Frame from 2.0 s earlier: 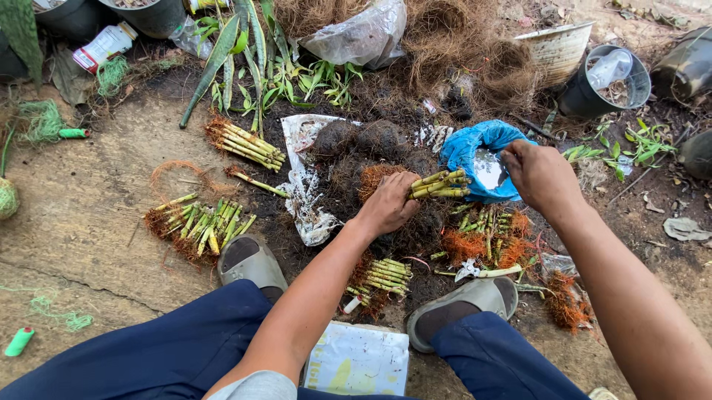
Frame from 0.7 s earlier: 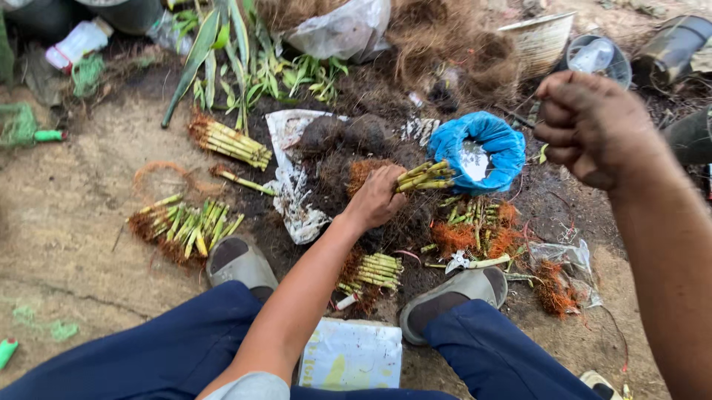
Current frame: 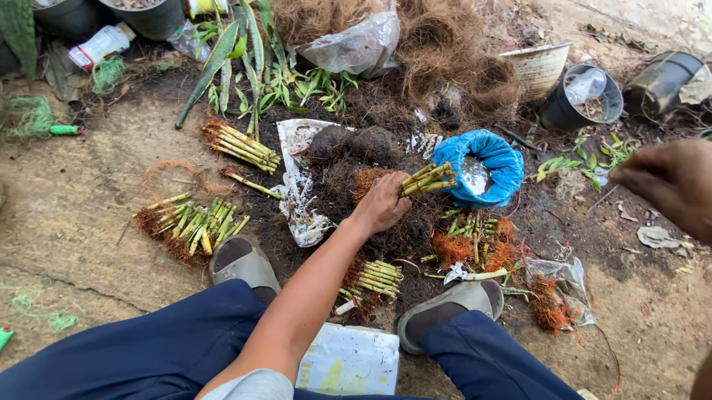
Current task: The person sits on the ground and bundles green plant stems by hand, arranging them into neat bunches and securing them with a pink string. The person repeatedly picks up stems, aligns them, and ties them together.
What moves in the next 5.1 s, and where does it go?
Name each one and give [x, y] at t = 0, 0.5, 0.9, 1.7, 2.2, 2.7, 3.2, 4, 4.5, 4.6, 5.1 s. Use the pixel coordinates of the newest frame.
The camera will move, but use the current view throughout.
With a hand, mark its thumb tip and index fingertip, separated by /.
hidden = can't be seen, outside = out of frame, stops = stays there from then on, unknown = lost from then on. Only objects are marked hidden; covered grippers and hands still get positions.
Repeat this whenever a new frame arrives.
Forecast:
bundle of green stems with orange roots and pink tie: [416, 183] [418, 178] [430, 176] [421, 183] [419, 175] [423, 186] [419, 181] [419, 182] [406, 191] [412, 179] [412, 184]
left hand: [405, 199]/[406, 183] [410, 192]/[409, 175] [419, 194]/[413, 176] [413, 199]/[408, 175] [410, 193]/[406, 177] [419, 198]/[408, 185] [414, 197]/[406, 181] [410, 196]/[409, 176] stops
right hand: [616, 181]/[617, 180] [572, 309]/[567, 305] [367, 219]/[349, 202] [469, 128]/[472, 127] [462, 258]/[450, 255] [434, 133]/[434, 134] [455, 227]/[449, 222] [452, 210]/[449, 212] [415, 163]/[408, 155] [433, 128]/[425, 128] [502, 162]/[499, 163]

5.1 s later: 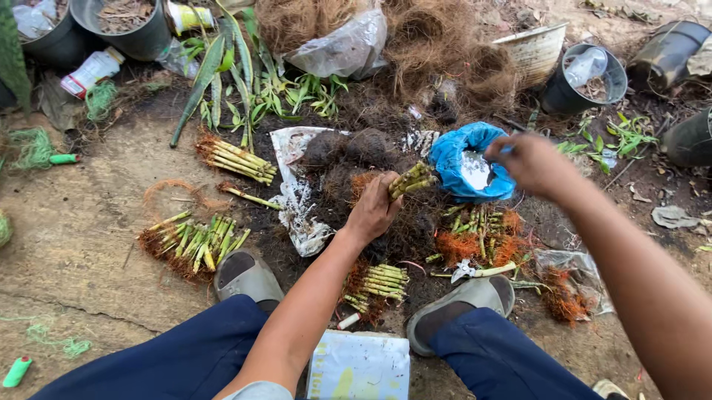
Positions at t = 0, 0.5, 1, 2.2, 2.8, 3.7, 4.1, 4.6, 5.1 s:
bundle of green stems with orange roots and pink tie: [405, 183] [395, 181] [389, 180] [384, 184] [360, 164] [367, 164] [360, 153] [379, 154] [390, 154]
left hand: [400, 196]/[397, 175] [396, 189]/[393, 177] [390, 191]/[391, 180] [403, 196]/[398, 196] [386, 171]/[380, 169] [387, 156]/[383, 158] [370, 133]/[371, 147] [403, 153]/[395, 159] [401, 150]/[394, 141]
right hand: [491, 153]/[490, 154] [668, 66]/[631, 59] [568, 190]/[600, 169] [413, 178]/[400, 158] [383, 218]/[389, 223] [416, 175]/[411, 180] [390, 205]/[385, 215] [442, 162]/[437, 169] [407, 203]/[402, 199]

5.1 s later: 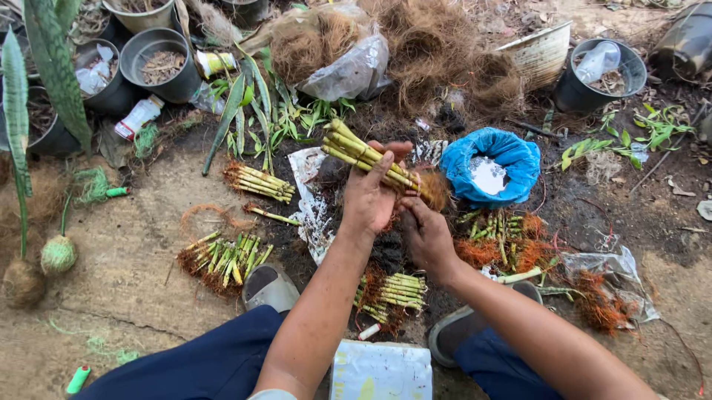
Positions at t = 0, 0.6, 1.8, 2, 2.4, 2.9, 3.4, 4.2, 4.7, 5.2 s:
bundle of green stems with orange roots and pink tie: [376, 163] [375, 174] [379, 171] [383, 167] [388, 169] [376, 185] [382, 183] [375, 188] [378, 198] [401, 175]
left hand: [386, 158]/[379, 151] [367, 149]/[375, 158] [362, 157]/[379, 148] [364, 158]/[381, 146] [377, 162]/[380, 148] [360, 161]/[380, 150] [375, 163]/[380, 149] [356, 147]/[372, 153] [373, 159]/[369, 163] [369, 148]/[376, 148]
right hand: [400, 209]/[396, 205] [401, 215]/[393, 207] [386, 213]/[380, 212] [392, 207]/[387, 206] [396, 201]/[391, 201] [391, 204]/[388, 204] [383, 218]/[380, 216] [394, 204]/[391, 204] [409, 189]/[403, 200] [414, 199]/[407, 193]

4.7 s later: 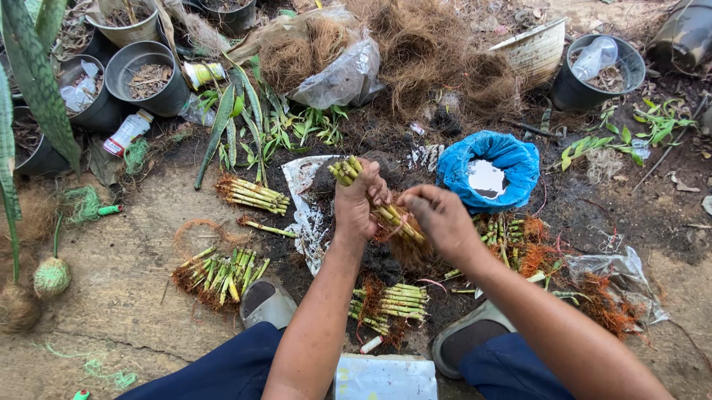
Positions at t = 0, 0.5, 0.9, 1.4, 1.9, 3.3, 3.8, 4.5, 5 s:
bundle of green stems with orange roots and pink tie: [378, 207] [401, 184] [372, 177] [381, 207] [364, 180] [384, 178] [369, 185] [384, 189] [397, 188]
small white thread spool: [370, 344] [370, 344] [370, 344] [370, 344] [370, 344] [370, 344] [363, 342] [362, 341] [399, 326]
left hand: [373, 168]/[369, 171] [368, 157]/[375, 157] [360, 161]/[346, 150] [381, 165]/[375, 165] [352, 162]/[347, 162] [357, 159]/[351, 153] [366, 162]/[364, 157] [354, 168]/[369, 149] [406, 178]/[390, 153]
right hand: [409, 198]/[404, 209] [416, 207]/[408, 201] [413, 208]/[409, 212] [432, 209]/[429, 208] [403, 216]/[395, 235] [385, 220]/[376, 226] [401, 215]/[399, 234] [429, 187]/[422, 198] [415, 208]/[414, 222]

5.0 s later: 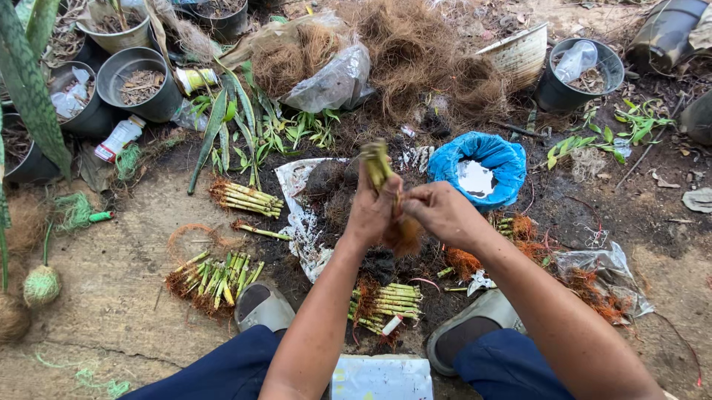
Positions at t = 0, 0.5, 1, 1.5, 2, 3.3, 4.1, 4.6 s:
bundle of green stems with orange roots and pink tie: [386, 189] [395, 203] [351, 175] [370, 187] [383, 191] [402, 194] [423, 174] [414, 180]
small white thread spool: [392, 324] [405, 333] stops
left hand: [394, 179]/[378, 155] [405, 210]/[398, 213] [373, 169]/[362, 165] [385, 186]/[378, 179] [387, 227]/[386, 199] [361, 213]/[358, 210] [351, 185]/[356, 184] [360, 194]/[360, 190]
right hand: [404, 208]/[404, 221] [407, 223]/[417, 218] [430, 263]/[445, 259] [402, 230]/[404, 215] [365, 206]/[368, 190] [381, 188]/[387, 191] [421, 168]/[410, 166] [398, 174]/[396, 177]

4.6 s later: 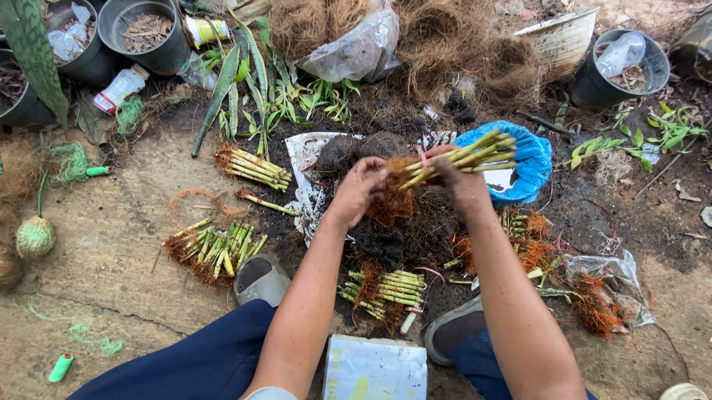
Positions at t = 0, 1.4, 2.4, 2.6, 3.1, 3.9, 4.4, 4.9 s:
bundle of green stems with orange roots and pink tie: [445, 166] [394, 177] [391, 180] [394, 180] [395, 181] [387, 176] stops
dark clump of soil: hidden hidden [423, 179] [425, 171] [421, 165] [433, 150] hidden hidden
left hand: [383, 174]/[383, 169] [410, 196]/[404, 185] [407, 182]/[398, 186] [409, 181]/[400, 184] [411, 181]/[398, 189] [404, 177]/[393, 183] stops
right hand: [431, 158]/[428, 161] [373, 191]/[381, 172] [417, 195]/[425, 166] [415, 179]/[430, 155] [427, 177]/[431, 163] [436, 163]/[434, 152] [399, 202]/[403, 186] [389, 214]/[395, 193]

